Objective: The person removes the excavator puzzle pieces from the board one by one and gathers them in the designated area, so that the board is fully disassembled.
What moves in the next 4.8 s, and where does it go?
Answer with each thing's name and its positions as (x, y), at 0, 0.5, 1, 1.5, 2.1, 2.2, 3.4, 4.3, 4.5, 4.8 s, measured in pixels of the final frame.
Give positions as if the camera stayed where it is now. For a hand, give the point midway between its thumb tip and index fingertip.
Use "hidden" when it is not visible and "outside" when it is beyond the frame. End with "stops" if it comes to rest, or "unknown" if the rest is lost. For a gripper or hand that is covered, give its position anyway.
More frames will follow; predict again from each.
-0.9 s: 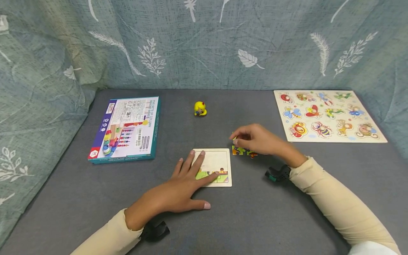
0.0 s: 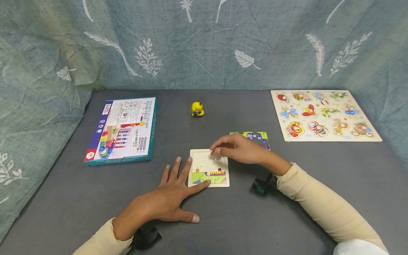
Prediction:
green corner puzzle piece with blue patch: (198, 177) (198, 177) (198, 177) (198, 177) (198, 177) (198, 177) (197, 177) (198, 176) (200, 174) (206, 170)
right hand: (206, 150) (199, 162) (193, 166) (193, 166) (193, 163) (193, 163) (187, 170) (189, 166) (191, 165) (197, 162)

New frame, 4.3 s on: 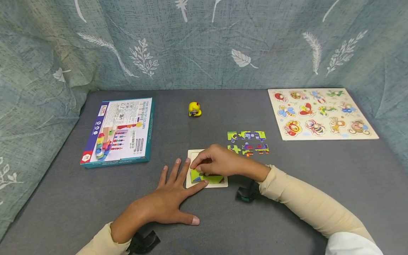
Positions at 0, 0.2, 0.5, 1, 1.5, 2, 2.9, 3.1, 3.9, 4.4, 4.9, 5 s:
green corner puzzle piece with blue patch: (196, 176) (198, 174) (204, 171) (216, 167) (223, 163) (232, 158) (234, 163) stops
right hand: (187, 167) (189, 165) (195, 162) (207, 158) (215, 154) (221, 150) (224, 157) (224, 157) (227, 149) (219, 144) (212, 149) (211, 150)

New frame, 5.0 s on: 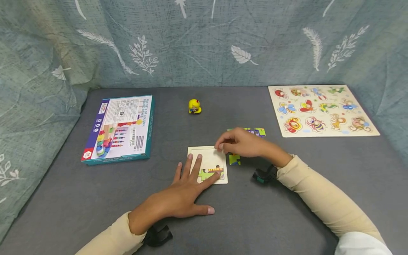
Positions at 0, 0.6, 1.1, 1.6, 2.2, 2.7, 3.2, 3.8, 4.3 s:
right hand: (211, 147) (202, 154) (200, 159) (197, 161) (197, 160) (196, 166) (197, 169) stops

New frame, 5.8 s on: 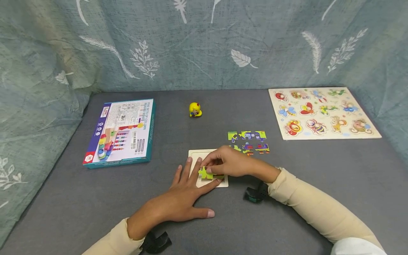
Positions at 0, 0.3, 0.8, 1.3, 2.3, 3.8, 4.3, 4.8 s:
green edge puzzle piece with tabs: (207, 174) (210, 171) (220, 167) (232, 165) (247, 162) stops
right hand: (197, 169) (200, 166) (210, 163) (220, 160) (234, 156) (238, 156) (239, 153) (235, 152)

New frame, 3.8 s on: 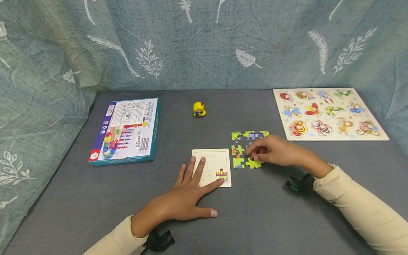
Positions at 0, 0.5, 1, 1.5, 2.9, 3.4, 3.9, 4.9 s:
right hand: (242, 156) (243, 153) (239, 152) (225, 154) (211, 160) stops

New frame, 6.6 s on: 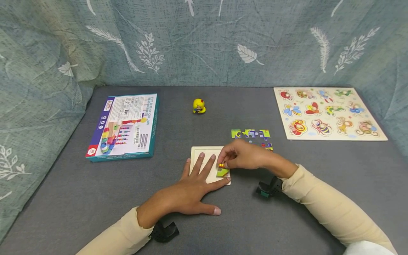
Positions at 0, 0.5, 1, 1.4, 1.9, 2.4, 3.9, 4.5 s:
green corner puzzle piece with orange track: (223, 171) (228, 160) (236, 157) (239, 157) (246, 158) (253, 158) (269, 161) (269, 160)
right hand: (213, 165) (218, 155) (225, 151) (227, 150) (234, 151) (241, 151) (257, 154) (258, 153)

